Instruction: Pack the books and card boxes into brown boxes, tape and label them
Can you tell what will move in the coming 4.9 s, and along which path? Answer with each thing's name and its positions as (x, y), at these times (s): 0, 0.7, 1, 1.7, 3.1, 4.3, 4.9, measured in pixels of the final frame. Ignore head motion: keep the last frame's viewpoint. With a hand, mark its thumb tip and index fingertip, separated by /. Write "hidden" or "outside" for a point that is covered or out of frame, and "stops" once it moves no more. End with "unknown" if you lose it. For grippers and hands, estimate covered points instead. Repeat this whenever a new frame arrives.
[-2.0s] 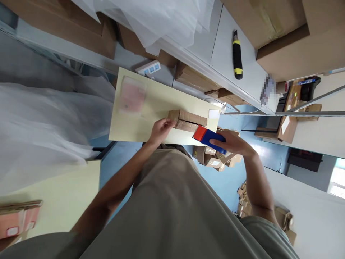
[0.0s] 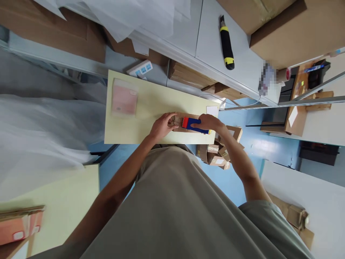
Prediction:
orange and blue tape dispenser: (195, 125) (194, 128) (206, 128) (220, 129) (222, 129) (218, 128) (203, 127)
small brown cardboard box: (187, 122) (180, 123) (180, 123) (204, 128) (183, 127) (181, 126) (179, 125)
left hand: (176, 127)/(177, 115) (176, 120)/(173, 121) (175, 119)/(173, 122) (204, 129)/(201, 129) (177, 135)/(181, 116) (174, 134)/(178, 116) (169, 134)/(172, 116)
right hand: (189, 126)/(200, 126) (192, 128)/(194, 127) (205, 129)/(207, 129) (219, 129)/(221, 129) (221, 132)/(225, 132) (217, 130)/(221, 130) (202, 130)/(204, 129)

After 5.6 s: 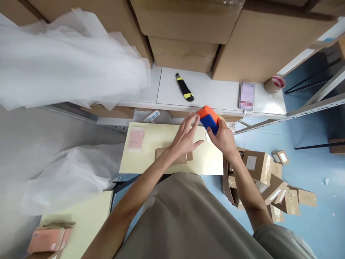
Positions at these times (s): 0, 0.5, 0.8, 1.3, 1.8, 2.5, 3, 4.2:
orange and blue tape dispenser: (210, 119) (210, 92) stops
small brown cardboard box: (174, 156) (174, 156) (174, 156) (173, 156) (172, 156) (170, 143) (172, 149) (174, 144)
left hand: (202, 140)/(201, 114) (197, 132)/(198, 114) (157, 153)/(153, 146) (161, 159)/(160, 157) (161, 160)/(160, 160) (155, 152)/(156, 148) (154, 157)/(157, 154) (164, 150)/(166, 144)
right hand: (208, 127)/(214, 122) (212, 98)/(212, 91) (196, 138)/(199, 129) (187, 156)/(187, 155) (187, 156)/(187, 156) (182, 153)/(182, 153) (188, 154)/(187, 154) (186, 145)/(186, 138)

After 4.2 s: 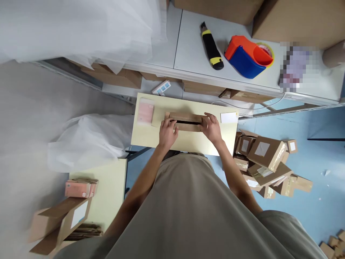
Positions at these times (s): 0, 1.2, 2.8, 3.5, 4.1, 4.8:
pink book in white foam wrap: (146, 112) (146, 112) (143, 112) (174, 111) (190, 123) (185, 121)
left hand: (176, 127)/(178, 121) (174, 132)/(174, 130) (140, 119)/(141, 119) (159, 114)/(161, 113) (180, 122)/(186, 122) (170, 125)/(169, 117)
right hand: (200, 124)/(200, 117) (202, 114)/(198, 113) (142, 119)/(140, 118) (181, 124)/(180, 119) (200, 125)/(199, 115) (206, 124)/(207, 119)

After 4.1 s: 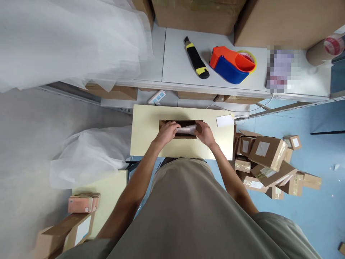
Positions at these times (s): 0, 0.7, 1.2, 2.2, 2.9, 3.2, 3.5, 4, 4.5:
orange and blue tape dispenser: (232, 65) (232, 65) (232, 65) (232, 65) (232, 65) (232, 65) (232, 65) (232, 61) (199, 132)
small brown cardboard box: (182, 129) (182, 129) (181, 128) (181, 130) (190, 137) stops
left hand: (176, 130)/(181, 129) (166, 134)/(165, 126) (170, 136)/(168, 127) (170, 130)/(170, 125) (177, 136)/(178, 133) (175, 135)/(177, 134) (187, 120)/(189, 118) (212, 102)/(216, 101) (197, 145)/(195, 143)
right hand: (195, 131)/(194, 121) (201, 130)/(202, 125) (193, 118)/(194, 113) (194, 132)/(193, 128) (203, 137)/(203, 136) (204, 136)/(203, 137) (217, 115)/(217, 107) (228, 73)/(229, 66) (199, 143)/(204, 137)

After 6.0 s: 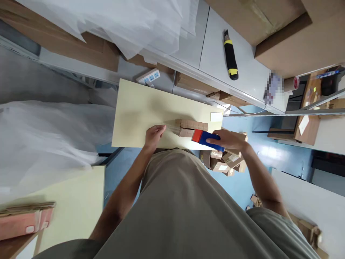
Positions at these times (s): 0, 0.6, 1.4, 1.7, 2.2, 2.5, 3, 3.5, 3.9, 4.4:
orange and blue tape dispenser: (208, 140) (206, 132) (203, 132) (201, 133) (210, 135) (209, 133) (204, 131) (223, 135) (210, 133) (214, 132)
left hand: (170, 126)/(168, 130) (177, 124)/(174, 128) (176, 128)/(174, 129) (181, 134)/(182, 121) (181, 132)/(184, 124) (181, 133)/(183, 123) (181, 124)/(175, 122) (181, 124)/(177, 124) (181, 124)/(176, 123) (186, 123)/(181, 121)
right hand: (202, 141)/(212, 142) (199, 132)/(213, 136) (197, 133)/(209, 136) (196, 133)/(207, 135) (206, 135)/(216, 138) (206, 133)/(212, 132) (205, 132)/(205, 129) (223, 136)/(225, 136) (213, 134)/(214, 133) (217, 135)/(218, 135)

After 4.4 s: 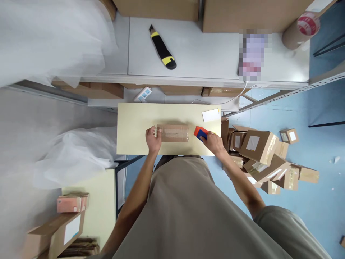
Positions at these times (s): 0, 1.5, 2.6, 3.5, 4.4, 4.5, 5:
orange and blue tape dispenser: (203, 135) (207, 56) (207, 56) (200, 102) (184, 175) (185, 177) (196, 173)
small brown cardboard box: (173, 133) (173, 134) (169, 127) stops
left hand: (160, 129)/(158, 127) (163, 134)/(162, 136) (156, 133)/(154, 125) (185, 130)/(185, 122) (172, 174)/(173, 169) (173, 177)/(174, 172) (183, 167)/(183, 166)
right hand: (202, 137)/(208, 137) (183, 133)/(186, 132) (191, 128)/(191, 121) (194, 116)/(197, 105) (183, 186)/(188, 178) (183, 188)/(188, 179) (196, 181)/(200, 172)

